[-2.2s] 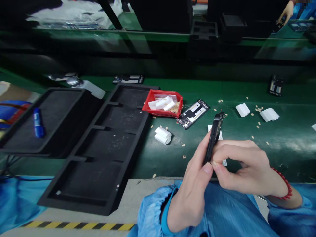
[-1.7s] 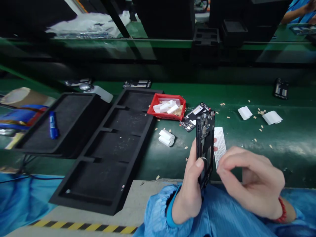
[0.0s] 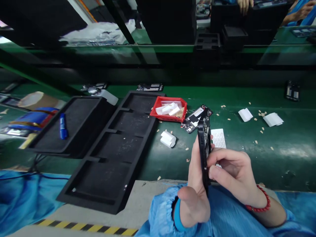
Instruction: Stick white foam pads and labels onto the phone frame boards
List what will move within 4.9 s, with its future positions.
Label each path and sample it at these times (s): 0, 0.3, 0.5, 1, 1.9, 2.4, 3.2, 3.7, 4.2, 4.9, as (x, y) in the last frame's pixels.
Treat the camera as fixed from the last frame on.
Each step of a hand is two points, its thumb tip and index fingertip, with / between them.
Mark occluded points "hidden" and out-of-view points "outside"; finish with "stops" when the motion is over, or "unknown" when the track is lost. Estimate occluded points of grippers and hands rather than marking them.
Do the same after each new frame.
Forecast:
black phone frame board: (205, 151) (203, 147) (198, 149) (218, 90) (243, 80) stops
black phone frame board: (196, 118) (196, 118) (196, 117) (196, 116) (195, 114) (197, 130) (208, 147) (204, 136) (201, 145) (196, 144)
right hand: (207, 171)/(205, 171) (201, 170)/(202, 164) (219, 157)/(232, 132) (231, 98)/(229, 100) (209, 115)/(199, 103) (217, 132)/(210, 91) (224, 125)/(223, 115) (220, 157)/(218, 142) (202, 136)/(198, 138) (196, 142)/(195, 145)

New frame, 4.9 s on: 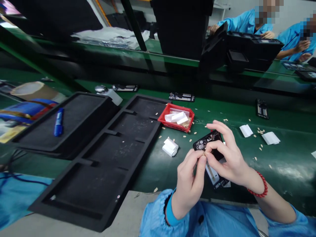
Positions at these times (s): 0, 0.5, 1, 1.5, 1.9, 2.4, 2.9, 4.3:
black phone frame board: (212, 157) (189, 177) (192, 181) (205, 181) (207, 180) (208, 178) (206, 177) (247, 103)
left hand: (202, 158)/(210, 158) (172, 164)/(166, 151) (182, 163)/(174, 149) (193, 169)/(183, 155) (196, 169)/(184, 156) (199, 169)/(188, 156) (196, 164)/(186, 151) (190, 122)/(191, 121)
right hand: (208, 154)/(207, 157) (178, 116)/(181, 120) (212, 144)/(212, 148) (205, 169)/(205, 176) (207, 166)/(207, 173) (207, 166)/(208, 172) (208, 172)/(204, 168) (248, 89)/(250, 84)

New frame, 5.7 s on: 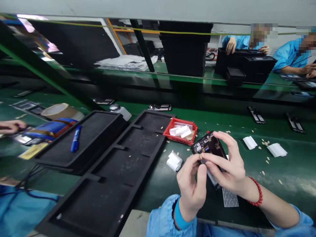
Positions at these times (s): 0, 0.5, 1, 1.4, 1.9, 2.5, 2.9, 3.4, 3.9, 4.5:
black phone frame board: (211, 158) (210, 163) (192, 187) (188, 189) (199, 185) (202, 183) (203, 183) stops
left hand: (201, 164)/(206, 157) (199, 166)/(204, 161) (178, 164)/(180, 171) (182, 165)/(175, 160) (195, 175)/(184, 163) (197, 176)/(184, 166) (200, 175)/(185, 165) (198, 175)/(182, 164) (199, 173)/(185, 163) (199, 166)/(191, 153)
right hand: (208, 162)/(202, 159) (206, 160)/(205, 164) (180, 128)/(184, 131) (205, 139)/(203, 140) (206, 173)/(205, 178) (207, 175)/(208, 182) (207, 176)/(207, 182) (212, 179)/(207, 177) (206, 174)/(210, 168) (218, 154)/(214, 149)

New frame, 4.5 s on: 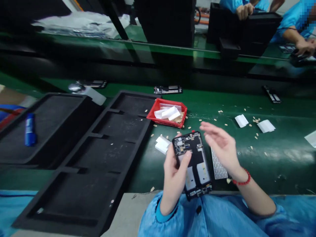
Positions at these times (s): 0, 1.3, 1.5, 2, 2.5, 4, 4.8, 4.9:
black phone frame board: (193, 165) (204, 143) (204, 141) (203, 141) (196, 152) (206, 168) (207, 153) (207, 153)
white label sheet: (219, 165) (218, 165) (217, 165) (217, 166) (216, 157) stops
left hand: (188, 150)/(179, 136) (212, 149)/(215, 149) (211, 147)/(215, 150) (210, 146)/(213, 147) (198, 142)/(204, 137) unknown
right hand: (208, 136)/(204, 131) (219, 148)/(217, 151) (219, 146)/(216, 151) (220, 147)/(215, 150) (218, 143)/(218, 147) (211, 164)/(217, 172) (213, 170)/(220, 180) (212, 169)/(220, 180)

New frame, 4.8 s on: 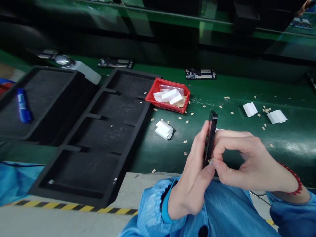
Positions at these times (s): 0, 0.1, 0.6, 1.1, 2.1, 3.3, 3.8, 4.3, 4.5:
black phone frame board: (211, 142) (211, 141) (212, 140) (211, 139) (197, 141) (200, 149) (207, 141) (209, 150) (207, 133)
left hand: (213, 160)/(206, 123) (211, 160)/(206, 124) (210, 161)/(207, 125) (210, 160)/(206, 125) (197, 162)/(201, 126) (183, 168)/(210, 130) (210, 167)/(208, 125) (196, 140)/(207, 133) (196, 122)/(201, 118)
right hand: (216, 160)/(225, 172) (216, 160)/(226, 173) (217, 160)/(225, 173) (217, 158)/(225, 174) (209, 167)/(201, 169) (207, 169)/(195, 167) (208, 163)/(208, 165) (217, 154)/(217, 127) (217, 139)/(209, 126)

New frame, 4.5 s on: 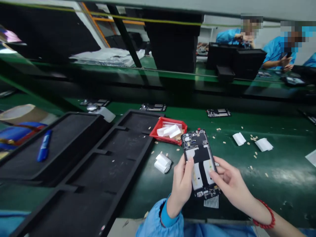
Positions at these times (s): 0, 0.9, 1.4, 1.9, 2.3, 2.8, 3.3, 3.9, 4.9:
black phone frame board: (200, 164) (207, 116) stops
black phone frame board: (218, 113) (220, 113) (211, 114) (207, 171) (206, 173) (201, 177) (176, 196) (177, 194) (190, 190)
left hand: (192, 154)/(196, 150) (187, 142)/(189, 138) (194, 141)/(190, 133) (198, 168)/(191, 158) (193, 175)/(201, 170) (190, 177)/(199, 172) (160, 173)/(156, 160) (168, 175)/(161, 163) (182, 184)/(171, 172)
right hand: (210, 170)/(204, 157) (220, 113)/(220, 109) (213, 126)/(214, 113) (205, 162)/(207, 162) (203, 169)/(199, 170) (197, 172)/(197, 177) (166, 127)/(170, 128) (192, 140)/(191, 142) (195, 178)/(193, 187)

